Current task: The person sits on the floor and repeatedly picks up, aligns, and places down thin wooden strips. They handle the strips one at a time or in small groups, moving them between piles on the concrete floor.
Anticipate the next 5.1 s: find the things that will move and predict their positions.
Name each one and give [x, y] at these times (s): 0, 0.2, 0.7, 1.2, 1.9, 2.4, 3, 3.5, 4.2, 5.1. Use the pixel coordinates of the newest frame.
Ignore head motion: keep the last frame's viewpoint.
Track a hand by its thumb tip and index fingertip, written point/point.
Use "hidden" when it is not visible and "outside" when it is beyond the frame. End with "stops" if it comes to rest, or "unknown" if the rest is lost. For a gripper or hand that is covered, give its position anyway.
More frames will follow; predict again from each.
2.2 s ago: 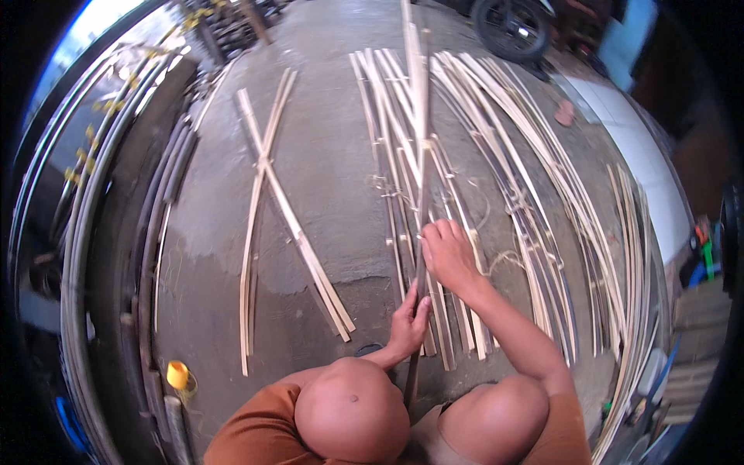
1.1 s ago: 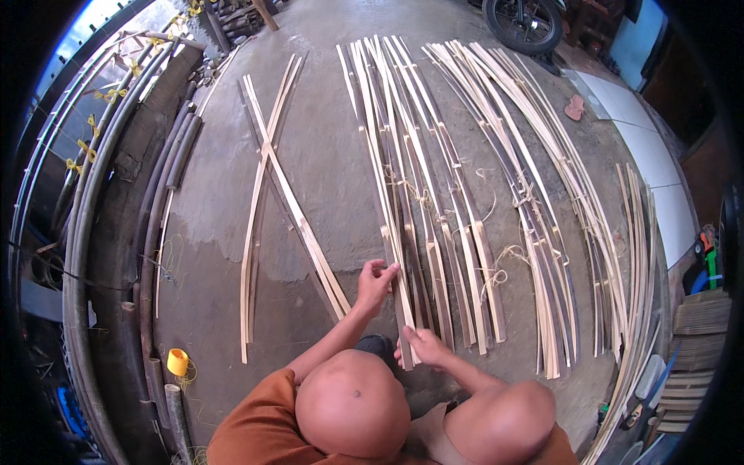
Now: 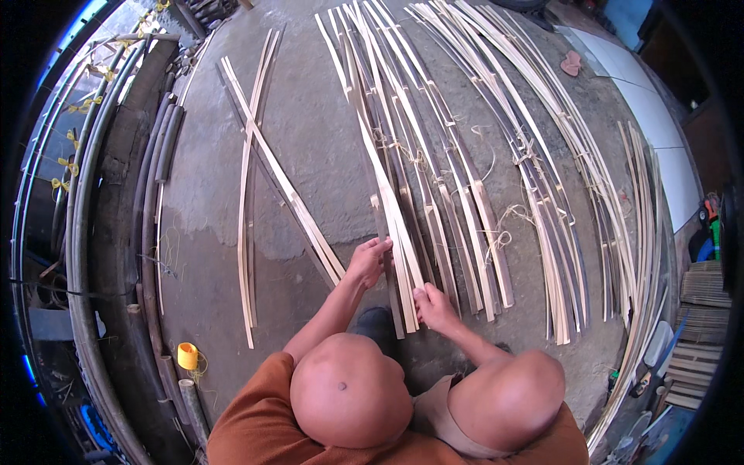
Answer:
dark bamboo strip: [367, 174] [355, 169] [355, 174] [354, 174] [349, 174] [345, 175] [353, 166] [372, 150] [390, 164] [348, 163]
pale bamboo strip: [382, 180] [383, 179] [384, 178] [378, 180] [379, 182] [385, 175] [448, 151] [603, 156] hidden hidden
pale bamboo strip: [380, 180] [379, 179] [379, 178] [373, 179] [369, 182] [362, 181] [364, 169] [368, 154] [392, 168] [361, 167]
pale bamboo strip: [384, 180] [381, 179] [381, 178] [377, 179] [375, 182] [368, 181] [369, 170] [373, 154] [397, 169] [372, 167]
left hand: [389, 240]/[391, 241] [375, 230]/[379, 231] [386, 235]/[386, 237] [390, 238]/[389, 242] [384, 239]/[387, 240] [379, 240]/[382, 243] [382, 241]/[387, 243] [385, 238]/[390, 241] [407, 233]/[409, 235] [377, 221]/[390, 225]
right hand: [418, 295]/[418, 298] [409, 290]/[404, 288] [408, 297]/[418, 288] [408, 297]/[413, 288] [405, 298]/[407, 271] [419, 287]/[420, 288] [470, 263]/[470, 252] [631, 273]/[632, 267] [455, 280]/[448, 273] [406, 298]/[404, 294]

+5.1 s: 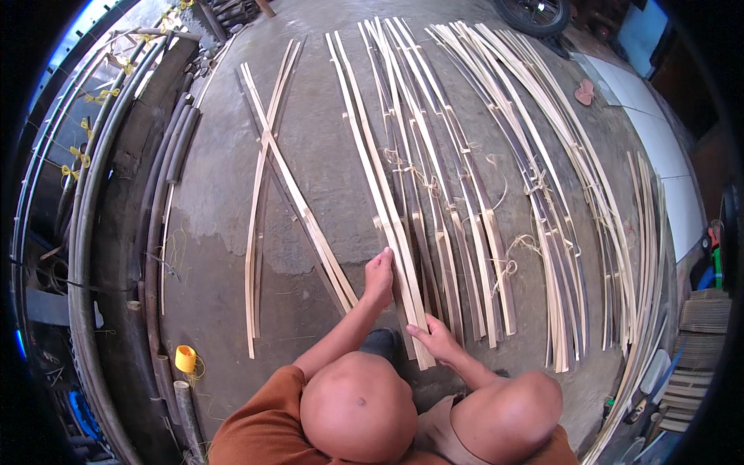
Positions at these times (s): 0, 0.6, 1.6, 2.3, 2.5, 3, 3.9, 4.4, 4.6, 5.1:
dark bamboo strip: [370, 195] [386, 206] [255, 184] [234, 195] [234, 195] hidden hidden hidden hidden hidden
pale bamboo strip: [377, 195] [386, 199] [376, 179] [285, 175] [280, 197] [293, 204] stops
pale bamboo strip: [387, 195] [395, 198] [390, 176] [382, 183] [372, 182] [324, 170] [305, 205] stops
left hand: [387, 249]/[400, 254] [398, 259]/[403, 266] [250, 262]/[241, 262] [321, 221]/[329, 228] [300, 219]/[307, 223] [330, 225]/[333, 230] [354, 234]/[348, 218] [431, 281]/[432, 271] [449, 303]/[456, 290] [482, 305]/[494, 287]
right hand: [411, 326]/[409, 321] [411, 318]/[408, 312] [419, 324]/[417, 325] [418, 324]/[411, 333] [410, 324]/[403, 331] [399, 331]/[391, 336] [484, 336]/[480, 335] [516, 334]/[512, 333] [525, 330]/[525, 328] [504, 328]/[515, 315]

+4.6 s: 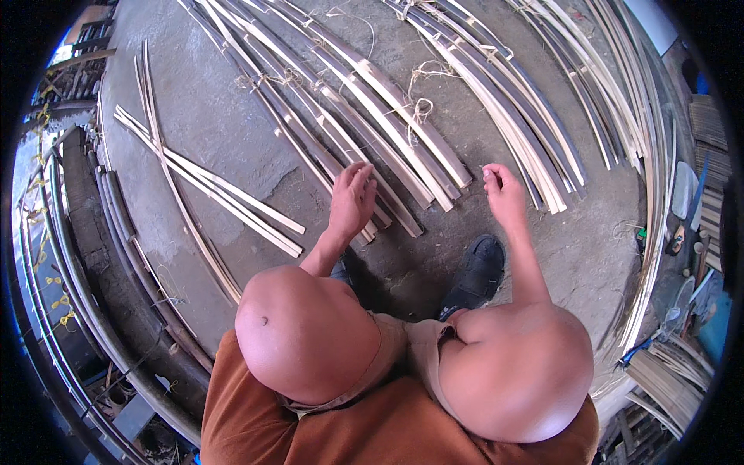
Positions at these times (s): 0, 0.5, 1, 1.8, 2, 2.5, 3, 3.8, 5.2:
pale bamboo strip: [374, 76] [378, 76] [313, 60] [293, 120] [300, 104] [293, 109] [284, 106] [284, 110] [276, 116]
wide dark bamboo strip: [378, 76] [382, 76] [314, 59] [293, 120] [298, 104] [292, 109] [282, 105] [282, 110] [274, 116]
wide pale bamboo strip: [375, 76] [379, 76] [312, 60] [291, 121] [297, 105] [291, 110] [281, 106] [281, 111] [273, 117]
wide pale bamboo strip: [377, 76] [380, 76] [313, 59] [292, 120] [297, 105] [291, 110] [281, 106] [281, 111] [273, 117]
piece of twine: hidden hidden hidden [249, 99] [250, 89] [277, 94] [272, 101] [256, 113] [251, 97]
left hand: [371, 184]/[371, 166] [413, 166]/[416, 140] [401, 166]/[403, 145] [327, 183]/[305, 171] [340, 193]/[303, 177] [337, 195]/[324, 182] [347, 194]/[338, 182] [348, 201]/[343, 189] [329, 200]/[325, 185]
right hand: [487, 172]/[486, 170] [457, 180]/[466, 159] [424, 183]/[423, 176] [268, 89]/[275, 81] [257, 92]/[262, 80] [279, 94]/[284, 88] [276, 96]/[275, 97] [248, 118]/[264, 120] [238, 105]/[252, 101]

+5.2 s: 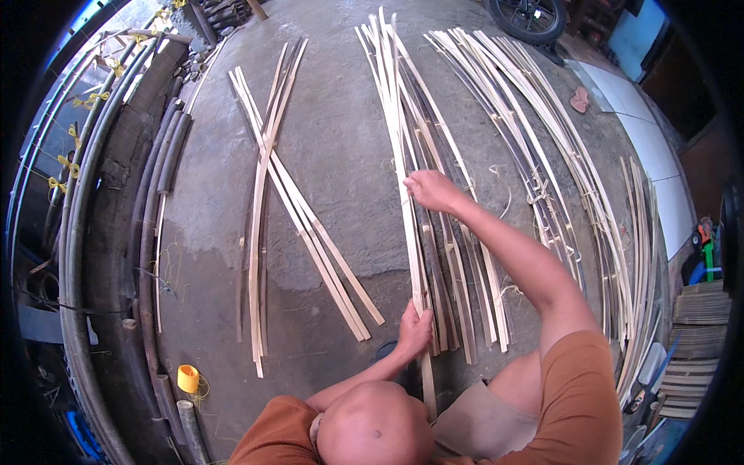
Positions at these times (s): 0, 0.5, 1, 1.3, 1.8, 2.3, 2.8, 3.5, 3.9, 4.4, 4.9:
pale bamboo strip: [408, 215] [407, 212] [408, 213] [392, 213] [389, 170] [418, 206] [410, 210] [407, 221] [406, 238] [402, 235] [398, 229]
wide dark bamboo strip: [409, 215] [404, 212] [402, 213] [386, 213] [388, 170] [417, 205] [414, 215] [422, 222] [430, 236] [433, 238] [430, 230]
wide pale bamboo strip: [408, 215] [403, 212] [401, 213] [385, 212] [386, 169] [412, 204] [407, 212] [409, 220] [415, 233] [416, 235] [422, 228]
wide pale bamboo strip: [408, 215] [403, 212] [401, 213] [385, 212] [387, 170] [414, 204] [409, 212] [416, 221] [423, 235] [424, 237] [425, 229]
piece of twine: [409, 188] [409, 204] [398, 186] [343, 279] [612, 280] [604, 291] stops
left hand: [429, 310]/[427, 296] [426, 310]/[423, 295] [423, 309]/[418, 295] [412, 304]/[410, 290] [420, 249]/[424, 231] [421, 244]/[435, 238] [421, 284]/[426, 289] [421, 286]/[423, 285] [420, 284]/[423, 283] [418, 285]/[414, 277] [404, 284]/[405, 282]
right hand: [408, 190]/[415, 194] [419, 216]/[413, 213] [395, 215]/[398, 210] [366, 280]/[380, 277] [606, 277]/[617, 274] [446, 346]/[433, 348] [432, 325]/[437, 313] [440, 320]/[441, 313] stops

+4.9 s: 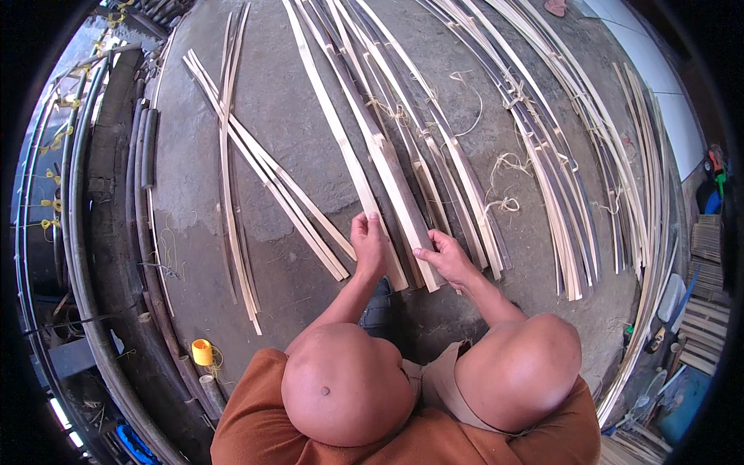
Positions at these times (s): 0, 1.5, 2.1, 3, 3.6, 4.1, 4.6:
wide dark bamboo strip: [387, 151] [387, 153] [370, 152] [365, 164] stops
left hand: [372, 214]/[375, 212] [401, 221]/[403, 217] [400, 219]/[404, 216] [385, 214]/[390, 213] [388, 207]/[388, 209] [390, 212]/[385, 213] [389, 213]/[386, 215]
right hand: [416, 251]/[417, 243] [421, 249]/[421, 244] [418, 242]/[418, 245] [419, 249]/[423, 223] [414, 251]/[411, 244] [415, 246]/[411, 245] [412, 248]/[409, 251]

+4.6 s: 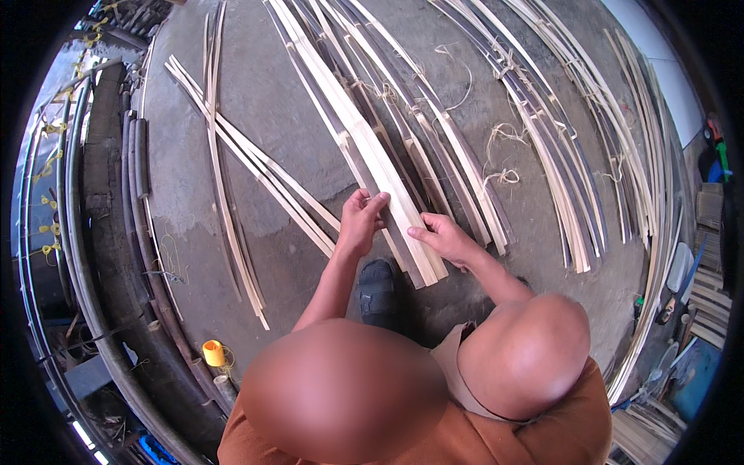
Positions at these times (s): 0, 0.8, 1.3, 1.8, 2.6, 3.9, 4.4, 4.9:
wide dark bamboo strip: [352, 149] [354, 150] [354, 148] [353, 147] [342, 133] [249, 177] stops
wide pale bamboo strip: [364, 145] [366, 148] [366, 145] [363, 142] [354, 127] [322, 124] [206, 165] [202, 177]
wide pale bamboo strip: [373, 143] [375, 146] [375, 142] [373, 139] [364, 123] [326, 118] [290, 127] [249, 156]
left hand: [384, 195]/[380, 196] [382, 192]/[387, 193] [384, 193]/[390, 194] [388, 195]/[394, 197] [390, 197]/[391, 200] [346, 187]/[346, 185] [222, 237]/[223, 238] [290, 208]/[299, 205]
right hand: [411, 229]/[408, 231] [410, 229]/[402, 228] [411, 232]/[404, 230] [410, 239]/[408, 237] [414, 237]/[411, 236] [396, 243]/[393, 251] [379, 267]/[391, 260] [338, 246]/[350, 252]

